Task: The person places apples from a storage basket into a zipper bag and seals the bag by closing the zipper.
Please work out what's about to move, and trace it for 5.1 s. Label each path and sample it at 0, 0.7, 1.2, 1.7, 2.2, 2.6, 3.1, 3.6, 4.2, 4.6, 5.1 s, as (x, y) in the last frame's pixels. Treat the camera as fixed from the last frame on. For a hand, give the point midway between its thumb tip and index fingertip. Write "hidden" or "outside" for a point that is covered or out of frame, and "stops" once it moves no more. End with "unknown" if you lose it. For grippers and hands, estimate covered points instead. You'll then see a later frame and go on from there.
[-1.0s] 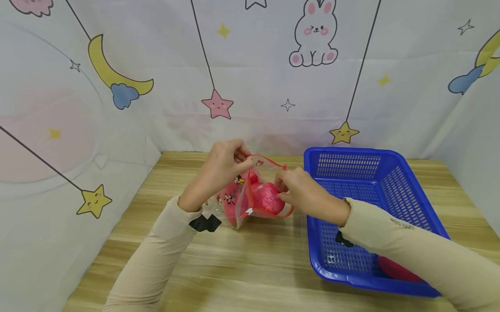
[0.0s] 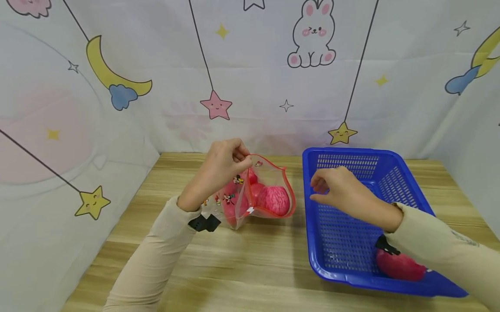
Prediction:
red apple: (401, 263) (401, 263) (401, 263) (399, 258) (397, 257) (392, 247) (388, 238) (372, 219) (347, 202) (316, 187) (290, 179)
right hand: (307, 193) (352, 224) (379, 243) (384, 249) (383, 247) (379, 238) (376, 229) (361, 213) (336, 196) (309, 183) (285, 174)

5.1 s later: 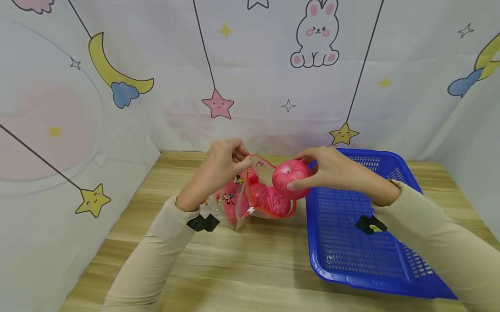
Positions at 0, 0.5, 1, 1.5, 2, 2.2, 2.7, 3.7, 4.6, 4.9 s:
red apple: (292, 179) (269, 180) (263, 179) (240, 205) (240, 205) (240, 205) (240, 205) (240, 205) (240, 205) hidden
left hand: (245, 160) (243, 160) (244, 160) (243, 160) (243, 162) (244, 162) (244, 162) (244, 165) (248, 216) (246, 220)
right hand: (286, 174) (266, 174) (260, 176) (265, 180) (281, 172) (283, 171) (280, 172) (274, 179) stops

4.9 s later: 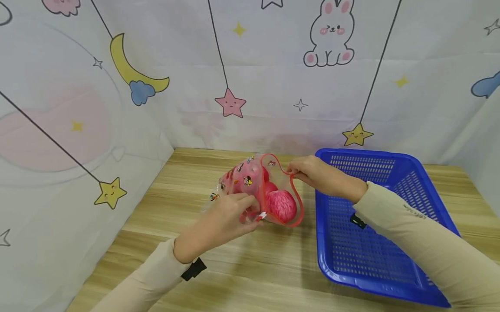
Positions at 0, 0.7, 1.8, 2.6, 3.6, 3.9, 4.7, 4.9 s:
clear zipper bag with red trim: (259, 192) (258, 188) (268, 194) (258, 195) (256, 198) stops
red apple: hidden hidden (254, 189) (245, 194) (242, 197) (242, 198) (241, 202) (240, 202)
streaked red apple: (282, 206) (280, 200) (282, 186) (256, 182) stops
left hand: (254, 217) (246, 214) (221, 193) (207, 184) (203, 188) (203, 189) (203, 193) (202, 194)
right hand: (287, 178) (293, 173) (302, 154) (299, 153) (297, 156) stops

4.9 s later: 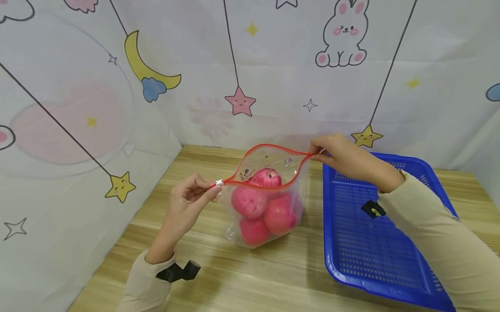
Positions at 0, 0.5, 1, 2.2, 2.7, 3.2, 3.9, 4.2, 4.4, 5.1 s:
clear zipper bag with red trim: (264, 198) (263, 197) (265, 199) (263, 204) (262, 204) stops
red apple: (249, 199) (247, 199) (250, 200) (246, 204) (244, 205) (242, 207) stops
streaked red apple: (266, 182) (268, 182) (276, 184) (271, 190) (269, 189) stops
right hand: (307, 159) (307, 159) (313, 165) (299, 164) (297, 166) (296, 170) (297, 176) (294, 178) (290, 175) (257, 185)

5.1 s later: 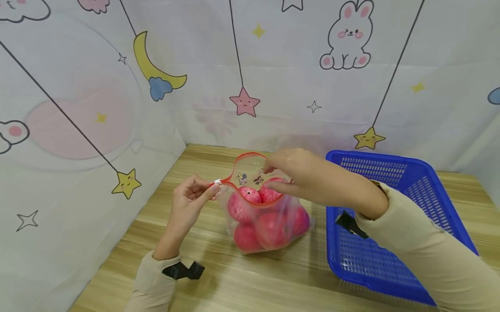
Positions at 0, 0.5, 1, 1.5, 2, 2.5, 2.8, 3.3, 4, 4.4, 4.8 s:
right hand: (262, 182) (235, 187) (216, 188) (208, 183) (216, 182) (218, 181) (218, 180) (223, 180) (230, 178) (227, 180) (224, 183)

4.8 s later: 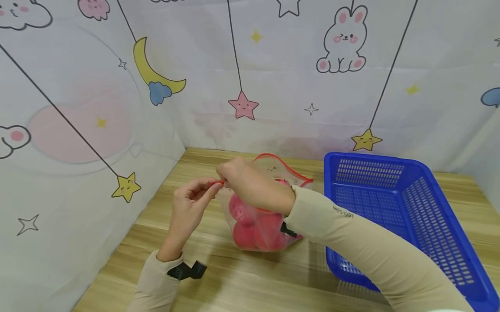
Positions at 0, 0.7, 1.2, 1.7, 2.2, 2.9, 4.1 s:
right hand: (223, 186) (228, 185) (230, 185) (233, 185) (237, 183) (240, 182) (241, 184)

